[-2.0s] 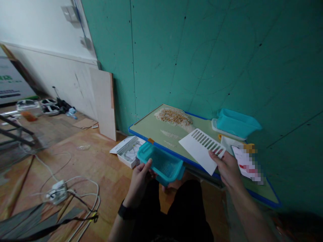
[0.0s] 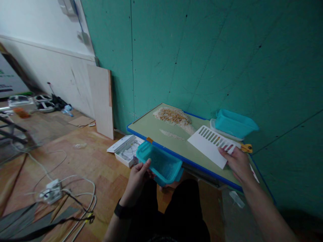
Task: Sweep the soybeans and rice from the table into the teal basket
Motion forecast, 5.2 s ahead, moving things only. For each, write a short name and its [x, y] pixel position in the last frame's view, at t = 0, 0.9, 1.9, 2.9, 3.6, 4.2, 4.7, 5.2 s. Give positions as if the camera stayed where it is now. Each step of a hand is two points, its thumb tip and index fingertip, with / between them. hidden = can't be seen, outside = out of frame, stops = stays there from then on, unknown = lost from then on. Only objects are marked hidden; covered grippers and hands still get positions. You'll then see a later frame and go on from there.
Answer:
teal plastic basket: [159, 163] [159, 162] [159, 163] [156, 161] stops
white slotted plastic panel: [213, 145] [181, 134] [190, 140] [186, 141] [183, 139] [175, 138] [170, 138] [207, 142]
left hand: [151, 160]/[149, 171] [151, 161]/[149, 171] [150, 160]/[148, 171] [147, 158]/[146, 169] [144, 158]/[142, 169] [142, 157]/[140, 168] [141, 156]/[139, 168] [144, 157]/[142, 169]
right hand: [218, 149]/[220, 146] [188, 136]/[190, 135] [197, 141]/[198, 139] [193, 141]/[195, 139] [190, 140]/[192, 138] [182, 138]/[184, 136] [176, 138]/[179, 136] [213, 146]/[216, 145]

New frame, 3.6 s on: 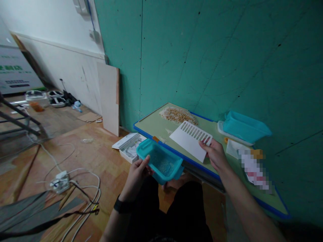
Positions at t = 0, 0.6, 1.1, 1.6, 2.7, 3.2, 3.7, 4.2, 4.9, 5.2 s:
teal plastic basket: [159, 161] [158, 160] [158, 160] [160, 160] [161, 160] [162, 160] [162, 160] [161, 160] [158, 159] [154, 156]
white slotted plastic panel: [191, 140] [182, 138] [177, 138] [215, 144] [182, 132] [177, 135] [196, 146] [193, 144] [186, 140] [177, 138]
right hand: [198, 141]/[200, 140] [190, 139]/[192, 137] [184, 138]/[186, 137] [223, 149]/[225, 148] [190, 136]/[192, 135] [184, 138]/[186, 138] [204, 147]/[206, 146] [200, 146]/[202, 144] [192, 141]/[195, 139] [184, 138]/[187, 136]

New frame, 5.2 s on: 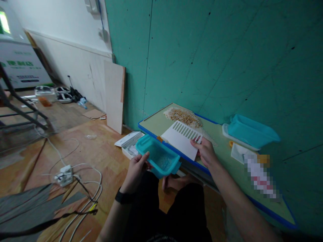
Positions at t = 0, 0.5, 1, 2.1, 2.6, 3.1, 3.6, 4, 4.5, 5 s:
teal plastic basket: [158, 156] [158, 156] [160, 157] [161, 157] [164, 158] [165, 158] [163, 158] [162, 157] [159, 156] [157, 155]
white slotted plastic panel: [182, 139] [179, 136] [197, 140] [180, 127] [181, 131] [198, 147] [199, 144] [188, 143] [192, 138] [185, 137]
left hand: [150, 153]/[148, 162] [150, 151]/[147, 161] [153, 151]/[150, 162] [155, 152]/[152, 162] [157, 153]/[154, 163] [158, 152]/[155, 163] [155, 152]/[153, 163] [154, 151]/[152, 162] [151, 151]/[148, 161] [150, 150]/[147, 160]
right hand: [189, 140]/[191, 138] [186, 137]/[189, 135] [207, 144]/[208, 142] [187, 129]/[189, 128] [190, 133]/[191, 131] [206, 149]/[207, 147] [206, 145]/[207, 143] [196, 144]/[197, 142] [198, 140]/[201, 138] [193, 138]/[195, 136]

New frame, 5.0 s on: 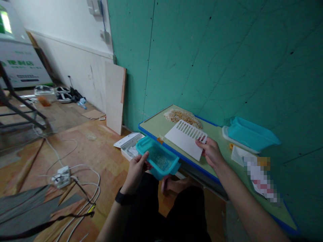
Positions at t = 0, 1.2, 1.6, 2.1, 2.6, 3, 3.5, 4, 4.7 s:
teal plastic basket: [158, 157] [153, 154] [152, 153] [158, 158] [167, 162] [169, 164] [168, 162] [168, 159] [165, 162]
white slotted plastic panel: [186, 139] [174, 135] [169, 133] [177, 138] [231, 163] [183, 149] [209, 159] [245, 173] [225, 149]
left hand: [150, 152]/[148, 162] [146, 149]/[143, 158] [145, 148]/[141, 157] [151, 152]/[147, 162] [160, 156]/[156, 167] [162, 156]/[158, 167] [161, 156]/[159, 167] [163, 155]/[159, 164] [159, 164]/[154, 169]
right hand: [194, 140]/[196, 139] [181, 136]/[184, 135] [174, 133]/[177, 132] [186, 142]/[188, 141] [241, 177]/[240, 173] [194, 159]/[190, 158] [218, 173]/[217, 170] [254, 184]/[253, 195] [235, 158]/[232, 159]

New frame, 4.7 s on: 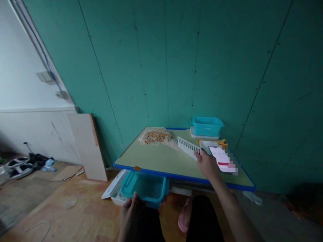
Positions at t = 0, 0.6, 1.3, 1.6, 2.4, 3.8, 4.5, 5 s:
teal plastic basket: [145, 188] [144, 189] [146, 190] [147, 189] [146, 189] [153, 190] [151, 189] [150, 189]
white slotted plastic panel: [189, 149] [176, 143] [165, 147] [160, 149] [160, 147] [188, 158] [170, 162] [191, 157]
left hand: [138, 193]/[138, 201] [135, 191]/[135, 200] [138, 190]/[139, 202] [139, 190]/[140, 204] [137, 191]/[138, 205] [145, 192]/[146, 205] [142, 189]/[142, 201] [141, 190]/[141, 202]
right hand: [197, 153]/[197, 154] [183, 147]/[183, 148] [172, 150]/[171, 147] [167, 153]/[167, 152] [167, 149]/[168, 152] [195, 157]/[199, 146] [177, 160]/[180, 150] [198, 156]/[201, 147]

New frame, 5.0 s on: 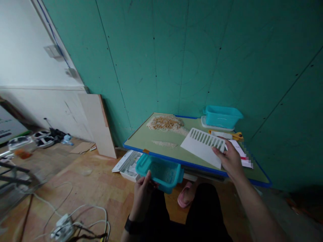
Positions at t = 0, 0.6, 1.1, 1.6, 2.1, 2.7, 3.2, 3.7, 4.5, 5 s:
white slotted plastic panel: [204, 147] [186, 142] [178, 142] [173, 146] [171, 147] [195, 143] [175, 138] [169, 138] [166, 145] [167, 145]
right hand: [212, 146]/[216, 137] [194, 141]/[197, 134] [186, 141]/[188, 133] [180, 143]/[182, 135] [179, 144]/[181, 137] [204, 142]/[206, 134] [183, 138]/[186, 130] [177, 137]/[180, 130] [174, 142]/[177, 136] [175, 142]/[178, 135]

